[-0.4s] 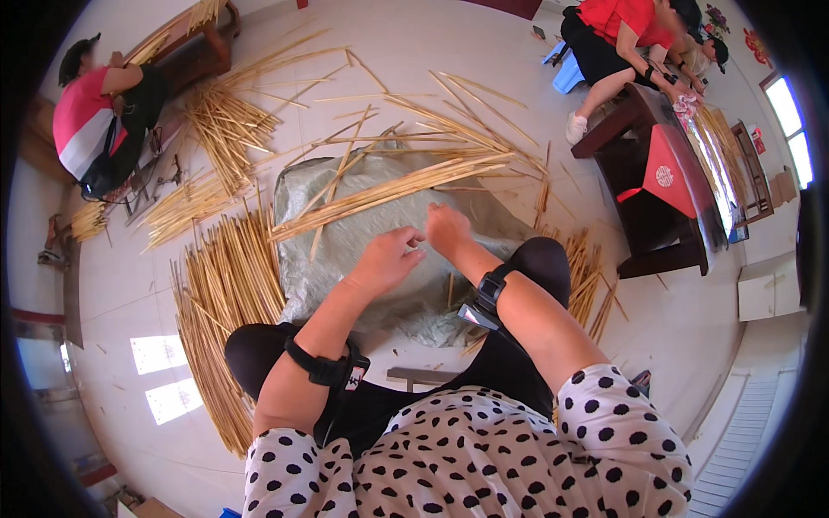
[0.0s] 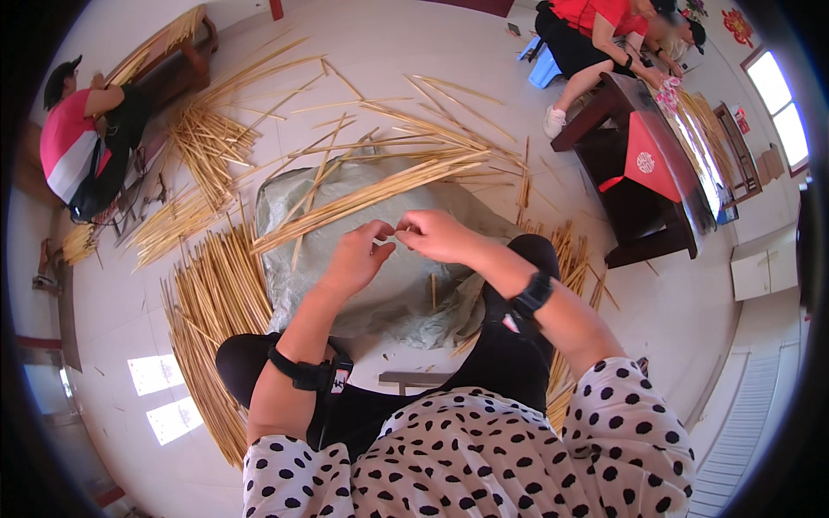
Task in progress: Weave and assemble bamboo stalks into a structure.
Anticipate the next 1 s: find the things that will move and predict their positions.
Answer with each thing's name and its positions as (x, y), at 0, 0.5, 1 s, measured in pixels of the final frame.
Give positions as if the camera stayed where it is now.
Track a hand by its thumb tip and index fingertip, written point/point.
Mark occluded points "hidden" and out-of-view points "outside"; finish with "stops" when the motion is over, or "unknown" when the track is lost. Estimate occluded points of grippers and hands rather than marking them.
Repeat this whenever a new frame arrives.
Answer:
small dark cutting tool: (403, 229) (625, 285) hidden
left hand: (385, 244)/(384, 229) (370, 231)/(367, 216) (357, 237)/(357, 226)
right hand: (405, 234)/(402, 229) (632, 290)/(625, 284) (556, 462)/(556, 456)

